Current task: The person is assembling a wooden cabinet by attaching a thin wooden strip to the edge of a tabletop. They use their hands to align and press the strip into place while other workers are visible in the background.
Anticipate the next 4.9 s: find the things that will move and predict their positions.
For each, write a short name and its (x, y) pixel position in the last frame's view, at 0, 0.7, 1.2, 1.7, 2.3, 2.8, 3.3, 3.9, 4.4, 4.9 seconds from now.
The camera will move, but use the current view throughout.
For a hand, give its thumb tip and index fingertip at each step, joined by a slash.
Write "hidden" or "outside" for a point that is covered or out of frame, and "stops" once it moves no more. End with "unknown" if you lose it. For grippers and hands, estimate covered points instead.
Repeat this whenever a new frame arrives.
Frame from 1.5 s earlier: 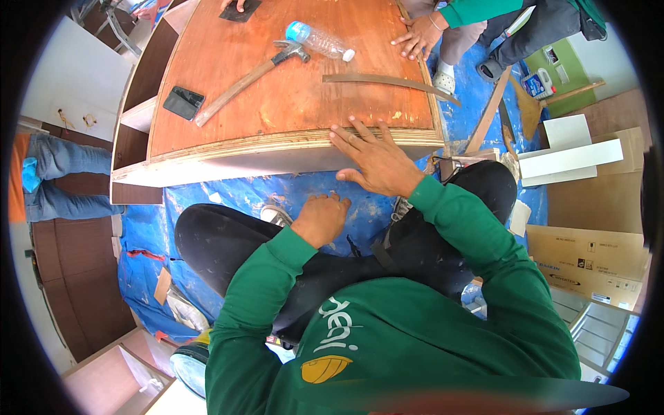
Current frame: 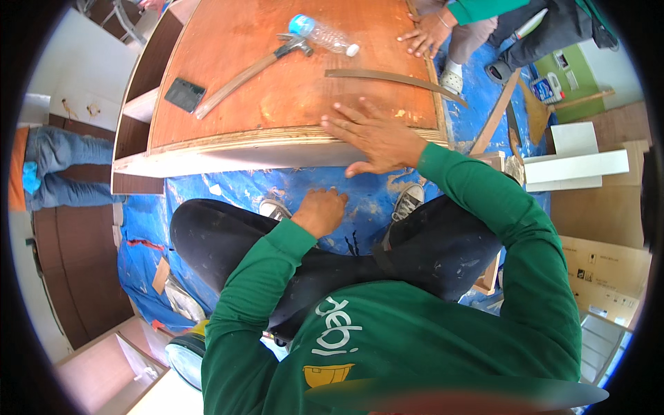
right hand: (347, 177)/(326, 122) (332, 173)/(313, 116) (344, 177)/(322, 121) (348, 175)/(325, 121) (341, 173)/(323, 117) (332, 174)/(315, 118) (331, 176)/(316, 119) (323, 165)/(312, 110) (319, 161)/(312, 104) (313, 127)/(305, 86)

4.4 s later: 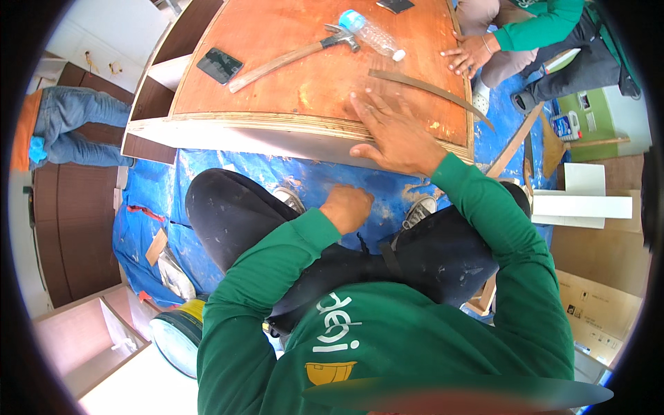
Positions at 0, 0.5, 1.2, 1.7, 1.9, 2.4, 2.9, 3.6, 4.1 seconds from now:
left hand: (356, 210)/(362, 201) (358, 210)/(364, 200) (345, 186)/(358, 174) (352, 139)/(344, 114) (359, 124)/(326, 90) (335, 118)/(319, 76) (363, 123)/(357, 73) (361, 122)/(356, 74) (345, 120)/(355, 75)
right hand: (351, 156)/(353, 99) (350, 122)/(349, 79) (340, 100)/(328, 78) (416, 97)/(416, 83) (414, 131)/(414, 108) (431, 147)/(415, 129) (434, 134)/(422, 115) (442, 129)/(432, 105) (460, 127)/(454, 106)

